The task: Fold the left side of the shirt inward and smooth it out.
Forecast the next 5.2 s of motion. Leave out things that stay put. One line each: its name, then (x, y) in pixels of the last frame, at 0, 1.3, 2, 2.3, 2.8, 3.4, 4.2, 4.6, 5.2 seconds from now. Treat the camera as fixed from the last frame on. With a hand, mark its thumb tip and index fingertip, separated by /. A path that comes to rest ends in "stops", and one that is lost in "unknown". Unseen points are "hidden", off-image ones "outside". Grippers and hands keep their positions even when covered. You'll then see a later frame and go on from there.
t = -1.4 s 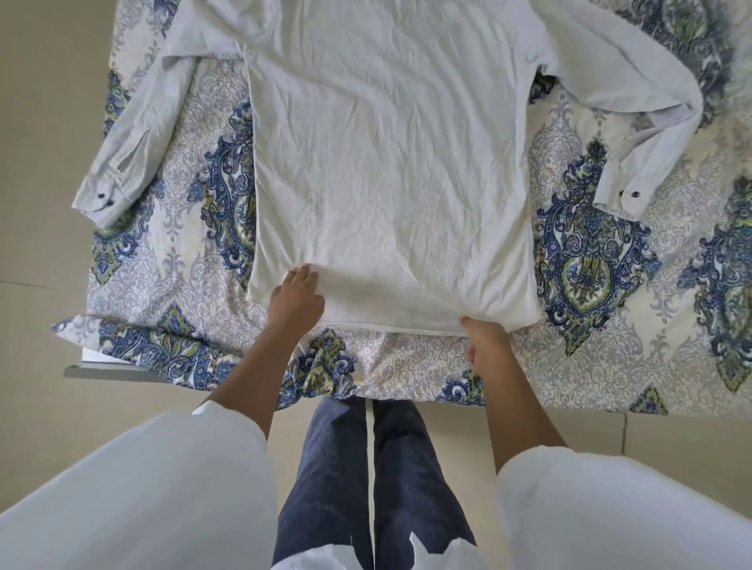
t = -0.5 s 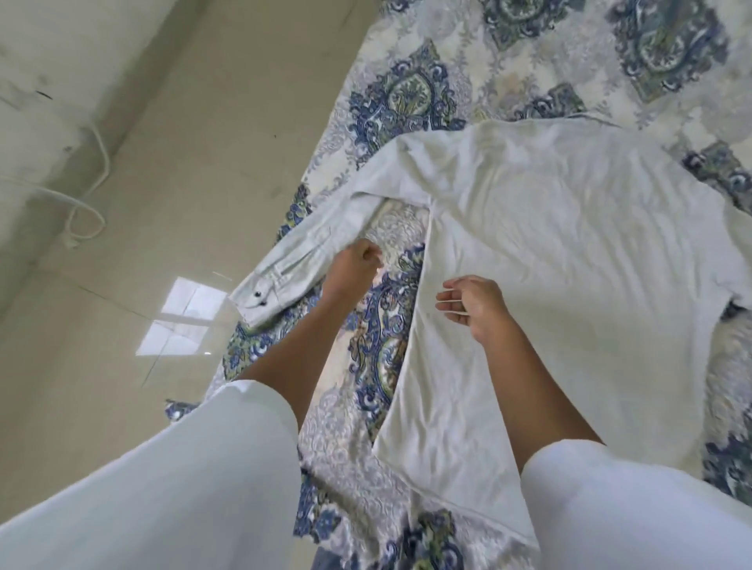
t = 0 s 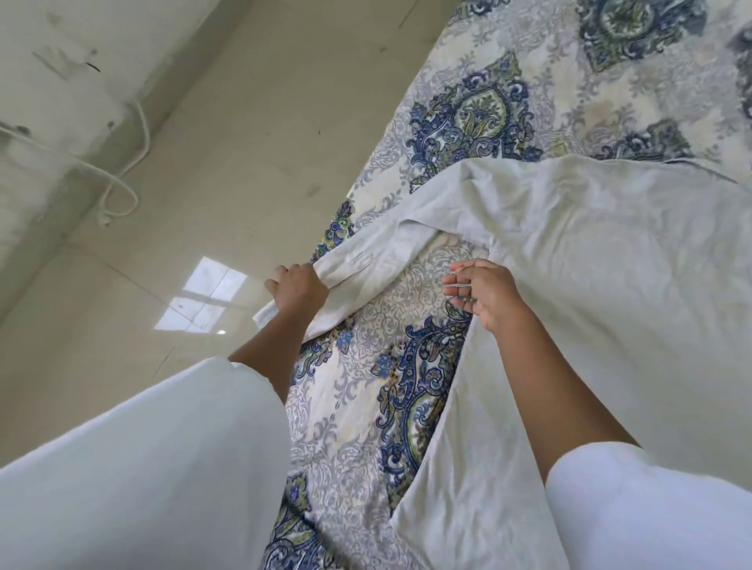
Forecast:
white long-sleeved shirt: (629, 370) (591, 386) (589, 379) (596, 375) (601, 375) (606, 380) (610, 390) (628, 383) (650, 376)
left hand: (309, 284)/(308, 276) (454, 273)/(448, 244) (500, 244)/(495, 238) (496, 238)/(505, 218) (524, 254)/(520, 254) (512, 271)/(512, 242) (501, 306)/(508, 290) (485, 362)/(486, 337) (450, 551)/(463, 533)
right hand: (461, 274)/(450, 270) (713, 297)/(715, 291) (625, 239)/(641, 206) (650, 218)/(648, 212) (664, 215)/(694, 199) (584, 191)/(592, 180) (663, 224)/(666, 211) (517, 289)/(525, 305) (533, 373)/(537, 372)

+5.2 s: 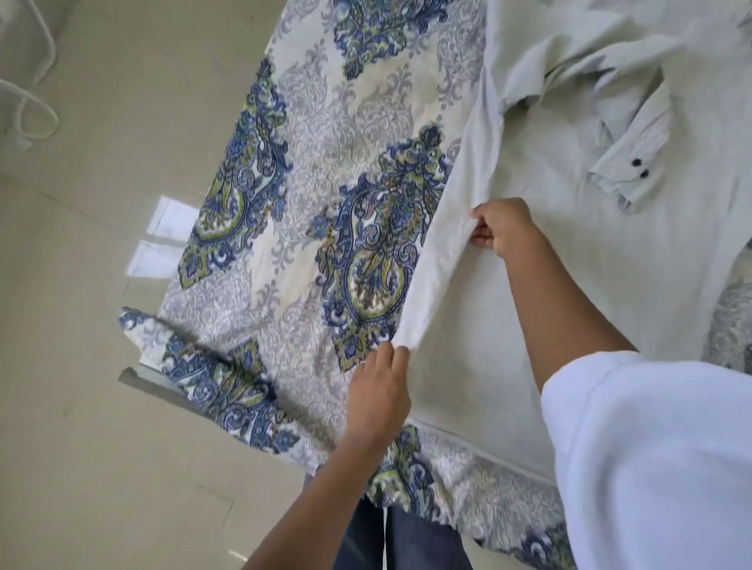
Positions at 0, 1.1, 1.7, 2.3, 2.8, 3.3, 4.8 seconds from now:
white long-sleeved shirt: (587, 217) (609, 230) (601, 237) (599, 238) (601, 223) (604, 210) (589, 211)
left hand: (390, 379)/(402, 364) (396, 363)/(397, 343) (389, 385)/(386, 371) (446, 316)/(449, 277) (487, 200)/(482, 178) (530, 19)/(524, 3) (542, 17)/(538, 19)
right hand: (469, 219)/(471, 214) (442, 354)/(447, 356) (432, 404)/(437, 403) (478, 266)/(478, 251) (549, 127)/(546, 120) (598, 30)/(611, 38) (595, 10)/outside

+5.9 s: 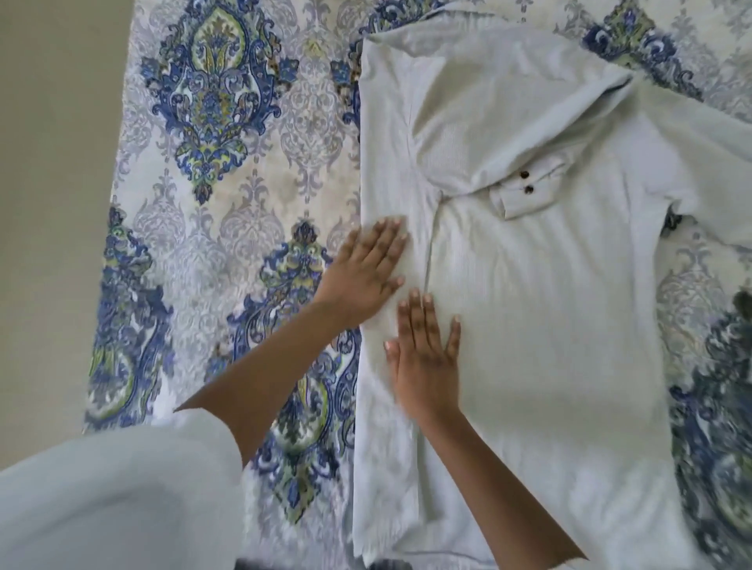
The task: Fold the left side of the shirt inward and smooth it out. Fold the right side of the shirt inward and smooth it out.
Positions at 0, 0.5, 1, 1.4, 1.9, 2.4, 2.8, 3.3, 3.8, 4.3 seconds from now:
white long-sleeved shirt: (517, 270) (517, 270) (517, 270) (517, 270) (517, 270) (517, 270) (523, 289) (566, 304) (619, 298) (558, 298)
left hand: (400, 275)/(400, 232) (376, 469)/(382, 421) (362, 529)/(365, 475) (380, 521)/(386, 465) (487, 399)/(499, 396) (645, 287)/(643, 284) (556, 220)/(561, 171) (677, 200)/(663, 190) (617, 111)/(639, 158) (555, 222)/(565, 209)
right hand: (395, 339)/(408, 304) (408, 481)/(405, 435) (417, 530)/(411, 492) (418, 517)/(400, 491) (559, 432)/(536, 417) (684, 322)/(688, 315) (653, 243)/(653, 227) (670, 163)/(625, 182) (728, 159)/(731, 93) (587, 271)/(585, 302)

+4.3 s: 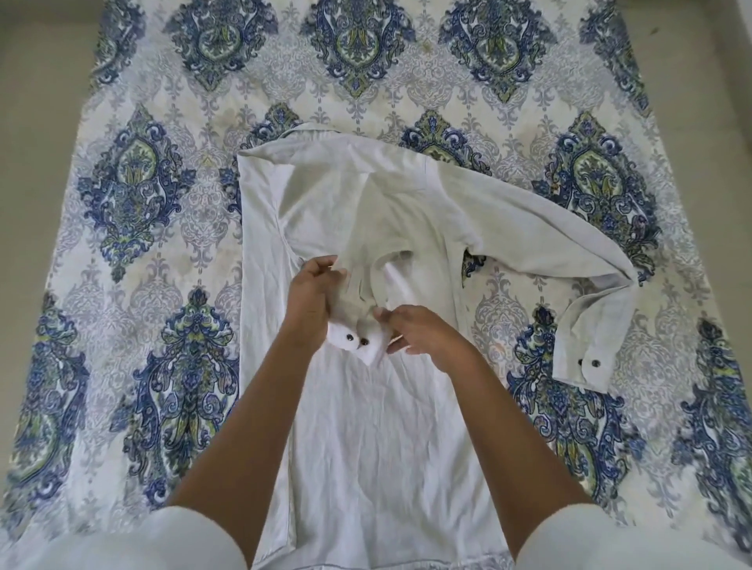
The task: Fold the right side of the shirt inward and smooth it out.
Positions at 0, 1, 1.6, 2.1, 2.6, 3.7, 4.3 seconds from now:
white long-sleeved shirt: (358, 329) (355, 323) (348, 331) (352, 332) (357, 317) (355, 309) (355, 310)
left hand: (345, 275)/(345, 266) (248, 527)/(252, 506) (255, 515)/(249, 526) (238, 421)/(238, 412) (265, 215)/(253, 206) (250, 185)/(260, 168) (253, 169)/(253, 166)
right hand: (374, 307)/(380, 330) (293, 453)/(286, 441) (298, 436)/(298, 433) (322, 316)/(327, 315) (317, 264)/(323, 263) (324, 272)/(331, 276) (318, 270)/(325, 279)

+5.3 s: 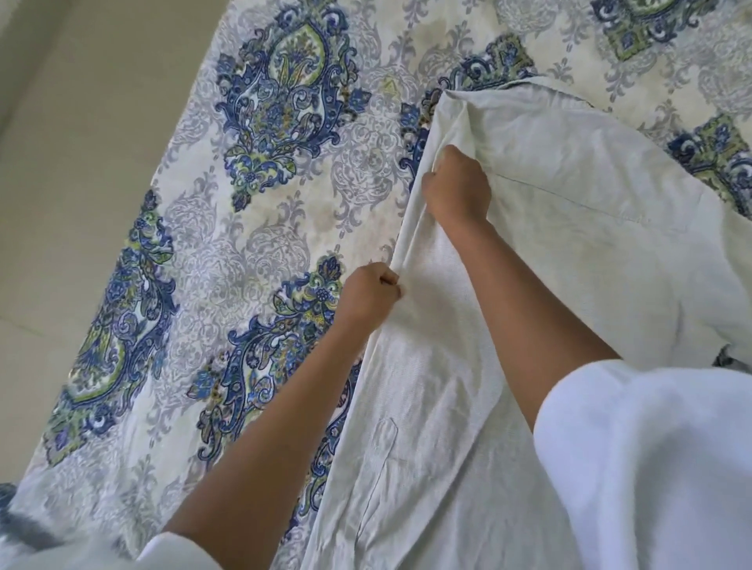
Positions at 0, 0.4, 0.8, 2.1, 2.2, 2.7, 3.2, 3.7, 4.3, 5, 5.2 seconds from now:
white long-sleeved shirt: (517, 376) (509, 374) (524, 364) (527, 359) (531, 355) (523, 367) (523, 367) (523, 367) (523, 367) (557, 411) (535, 398)
left hand: (400, 288)/(399, 288) (399, 321)/(387, 322) (369, 341)/(369, 344) (323, 530)/(299, 569) (326, 531)/(303, 557) (430, 401)/(421, 346) (466, 231)/(465, 194) (460, 168)/(450, 122) (570, 301)/(574, 279) (699, 301)/(713, 270) (705, 282)/(703, 280)
right hand: (439, 168)/(437, 169) (422, 177)/(425, 179) (428, 275)/(416, 264) (403, 543)/(409, 564) (402, 545)/(409, 568) (452, 385)/(465, 350) (445, 293)/(462, 260) (448, 268)/(475, 237) (597, 372)/(597, 337) (657, 424)/(659, 399) (628, 441)/(632, 393)

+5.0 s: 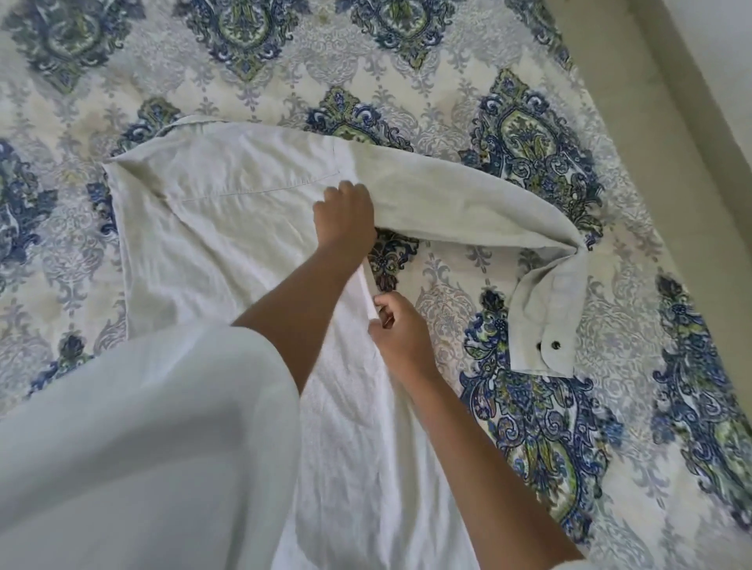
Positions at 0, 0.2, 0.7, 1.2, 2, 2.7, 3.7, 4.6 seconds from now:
white long-sleeved shirt: (317, 353) (285, 353) (259, 347) (249, 359) (252, 396) (248, 405) (238, 366) (231, 345)
left hand: (357, 217)/(355, 191) (341, 203)/(340, 202) (267, 260)/(269, 252) (323, 395)/(319, 395) (350, 548)/(357, 529) outside (308, 464)/(300, 456) (273, 302)/(265, 286)
right hand: (373, 319)/(370, 299) (359, 343)/(349, 307) (325, 485)/(330, 441) (352, 543)/(347, 512) outside outside (356, 453)/(352, 421) (338, 321)/(331, 299)

